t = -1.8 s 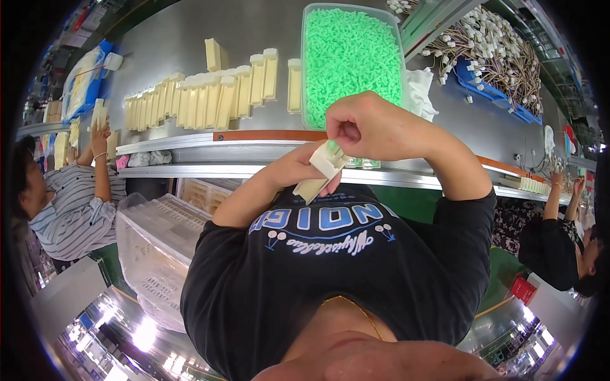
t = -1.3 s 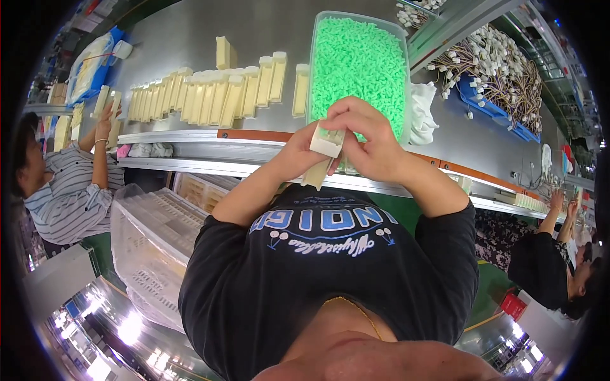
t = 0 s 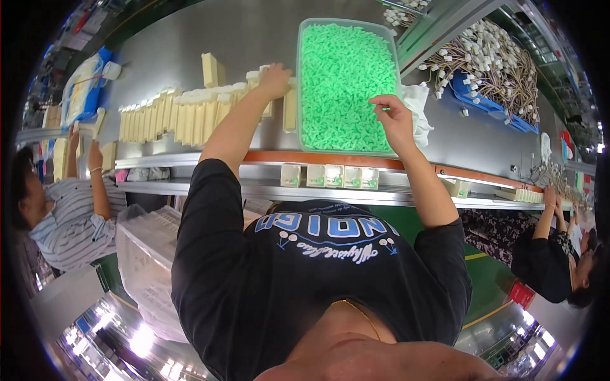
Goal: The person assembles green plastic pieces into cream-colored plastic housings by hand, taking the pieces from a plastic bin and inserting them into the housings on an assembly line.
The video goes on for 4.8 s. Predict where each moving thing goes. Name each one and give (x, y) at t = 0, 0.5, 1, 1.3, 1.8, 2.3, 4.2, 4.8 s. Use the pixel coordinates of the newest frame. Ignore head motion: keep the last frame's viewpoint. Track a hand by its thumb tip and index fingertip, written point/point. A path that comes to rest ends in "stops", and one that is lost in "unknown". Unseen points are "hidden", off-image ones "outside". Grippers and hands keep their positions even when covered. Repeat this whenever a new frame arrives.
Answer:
cream plastic housing: (290, 107) (246, 104) (290, 138) (296, 141) (318, 164) (315, 175) (274, 170) (280, 173)
small green plastic piece: hidden hidden hidden hidden (318, 153) hidden (274, 178) (282, 177)
left hand: (288, 85)/(290, 72) (242, 79)/(235, 67) (285, 107)/(300, 117) (297, 120)/(309, 128) (325, 169)/(330, 145) (324, 179)/(340, 154) (280, 172)/(254, 159) (222, 100)/(228, 84)
right hand: (377, 109)/(372, 100) (335, 74)/(332, 72) (348, 101)/(348, 100) (346, 95)/(345, 94) (324, 143)/(329, 143) (324, 146)/(326, 143) (357, 126)/(343, 110) (363, 119)/(358, 111)

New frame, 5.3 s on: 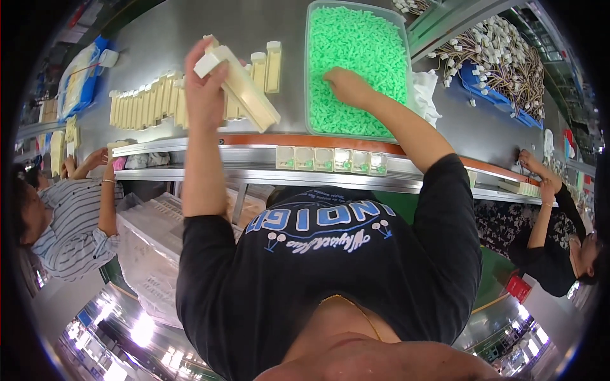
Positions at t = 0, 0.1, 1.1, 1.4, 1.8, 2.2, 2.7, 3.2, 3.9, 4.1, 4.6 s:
cream plastic housing: (238, 89) (253, 104) (278, 125) (283, 132) (275, 129) (284, 132) (280, 141) (300, 141) (324, 178) (329, 189) (333, 195)
small green plastic piece: hidden hidden hidden hidden hidden hidden hidden (355, 82) (333, 133) (336, 156) (340, 159)
left hand: (230, 65)/(225, 49) (244, 74)/(250, 62) (277, 96)/(291, 105) (281, 102)/(292, 109) (278, 101)/(288, 106) (287, 102)/(298, 112) (284, 111)/(292, 116) (304, 112)/(310, 120) (331, 166)/(341, 151) (335, 181)/(345, 161) (339, 185)/(356, 166)
right hand: (332, 83)/(325, 78) (324, 87)/(319, 82) (334, 91)/(329, 88) (339, 95)/(334, 93) (330, 90)/(321, 88) (331, 96)/(323, 92) (344, 84)/(336, 83) (352, 74)/(344, 78) (355, 129)/(339, 132) (348, 152)/(341, 149) (355, 157)/(350, 152)

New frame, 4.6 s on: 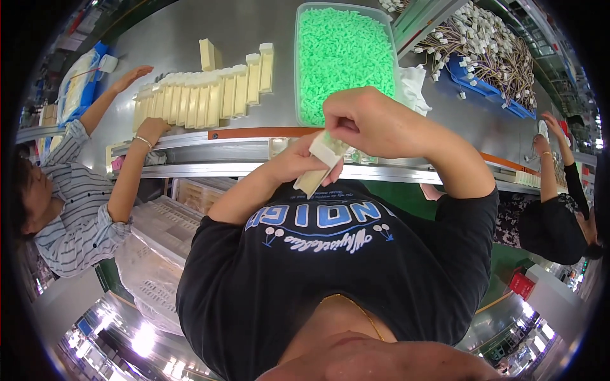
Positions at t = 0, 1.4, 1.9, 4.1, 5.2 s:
cream plastic housing: (303, 149) (303, 149) (384, 147) hidden hidden
cream plastic housing: (278, 147) (329, 152) (362, 152) hidden hidden
cream plastic housing: (320, 164) (319, 147) hidden (352, 150) (352, 150)
cream plastic housing: (266, 68) (266, 68) (266, 68) (291, 112) (320, 153)
row of cream housings with green inserts: (350, 152) (350, 152) (411, 157) (396, 153) (396, 153)
small green plastic piece: (328, 137) hidden hidden (355, 155) (355, 155)
left hand: (330, 166)/(346, 148) (314, 144)/(307, 146) (356, 149)/(355, 131) (288, 85)/(296, 91) (334, 150)/(343, 136)
right hand: (343, 134)/(338, 130) (398, 111)/(394, 104) (413, 120)/(408, 113) (336, 96)/(334, 95) (333, 119)/(335, 114)

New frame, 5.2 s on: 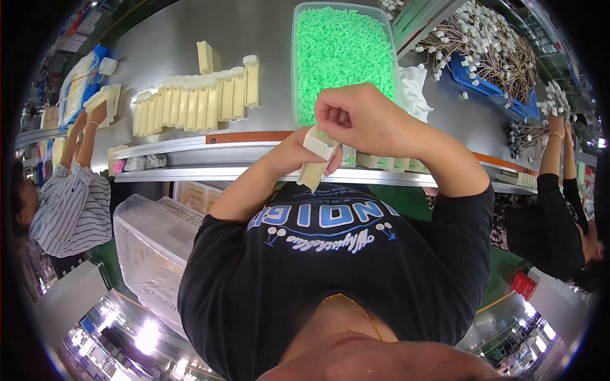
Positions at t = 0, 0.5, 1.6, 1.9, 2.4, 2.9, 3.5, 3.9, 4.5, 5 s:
cream plastic housing: (316, 159) (321, 161) (327, 166) (320, 154) (313, 141) (296, 136) (332, 152) hidden hidden hidden
cream plastic housing: (252, 81) (252, 81) (252, 81) (252, 81) (252, 81) (252, 81) (252, 81) (252, 81) (254, 84) (256, 92)
row of cream housings with green inserts: (393, 164) (393, 164) (393, 164) (393, 164) (393, 164) (393, 164) (393, 164) (441, 167) (467, 174) (467, 174)
small green plastic piece: hidden hidden (336, 144) (324, 124) hidden hidden (336, 157) hidden hidden hidden
left hand: (330, 157)/(339, 143) (334, 163)/(344, 153) (338, 176)/(349, 161) (333, 153)/(344, 144) (317, 116)/(329, 122) (309, 122)/(311, 103) (326, 161)/(310, 156) (377, 159)/(364, 160) (254, 65)/(254, 53) (244, 67)/(256, 64)
right hand: (327, 128)/(329, 122) (333, 129)/(334, 125) (349, 141)/(348, 137) (341, 120)/(329, 114) (330, 108)/(311, 96) (353, 104)/(334, 82) (373, 113)/(363, 101) (367, 119)/(359, 109) (371, 106)/(363, 99) (319, 96)/(313, 91)

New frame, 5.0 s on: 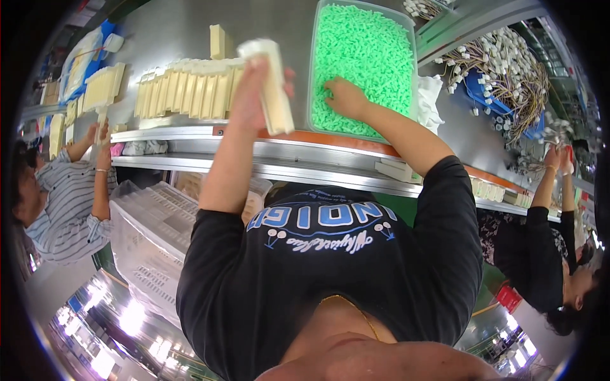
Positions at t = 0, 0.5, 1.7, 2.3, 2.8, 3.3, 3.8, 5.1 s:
cream plastic housing: (272, 88) (298, 117) (327, 175) (337, 157) (351, 150) (398, 165) (418, 175) (418, 175)
cream plastic housing: hidden (214, 103) (214, 103) (214, 103) (214, 103) (214, 103) (263, 102) (311, 117)
small green plastic piece: hidden hidden (349, 154) (352, 156) (353, 157) (399, 171) (418, 180) hidden
left hand: (262, 59)/(274, 57) (296, 91)/(309, 101) (338, 173)/(353, 169) (349, 147)/(358, 126) (357, 165)/(344, 140) (386, 173)/(383, 156) (266, 73)/(271, 57) (312, 86)/(324, 97)
right hand: (332, 96)/(327, 90) (332, 92)/(332, 91) (362, 151)/(357, 153) (369, 133)/(349, 121) (404, 122)/(395, 112) (407, 118)/(399, 110) (404, 111)/(396, 103) (357, 101)/(355, 103)

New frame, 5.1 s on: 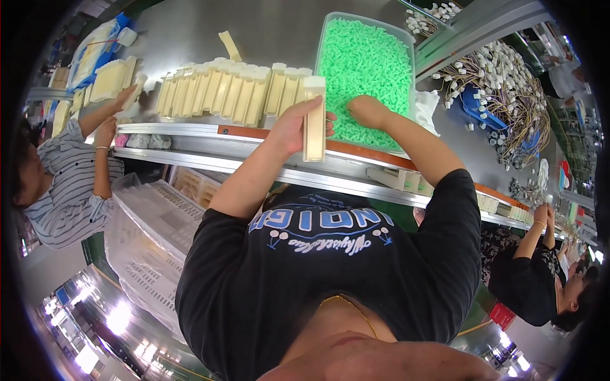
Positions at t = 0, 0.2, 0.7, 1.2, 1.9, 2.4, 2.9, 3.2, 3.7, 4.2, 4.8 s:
cream plastic housing: (314, 119) (317, 123) (339, 153) (342, 161) (342, 175) (338, 151) (344, 140) (376, 170) (402, 180) stops
cream plastic housing: (302, 86) (302, 86) (302, 86) (302, 86) (302, 86) (302, 86) (302, 86) (302, 86) (302, 86) (301, 54) (312, 107)
small green plastic piece: hidden hidden (346, 124) (357, 144) (356, 155) (348, 149) (342, 145) (377, 175) (388, 180) (400, 185) (400, 185)
left hand: (315, 94)/(326, 105) (321, 100)/(332, 114) (339, 154)/(351, 130) (343, 163)/(356, 145) (345, 181)/(360, 172) (349, 137)/(354, 119) (351, 144)/(335, 128) (367, 187)/(355, 171) (299, 64)/(305, 52) (281, 42)/(283, 32) (308, 84)/(320, 98)
right hand: (357, 113)/(355, 114) (354, 111)/(352, 112) (355, 124)/(351, 118) (357, 137)/(360, 135) (363, 152)/(364, 149) (369, 135)/(347, 116) (398, 138)/(390, 127) (401, 138)/(394, 130) (405, 137)/(398, 129) (365, 106)/(358, 101) (345, 107)/(340, 103)

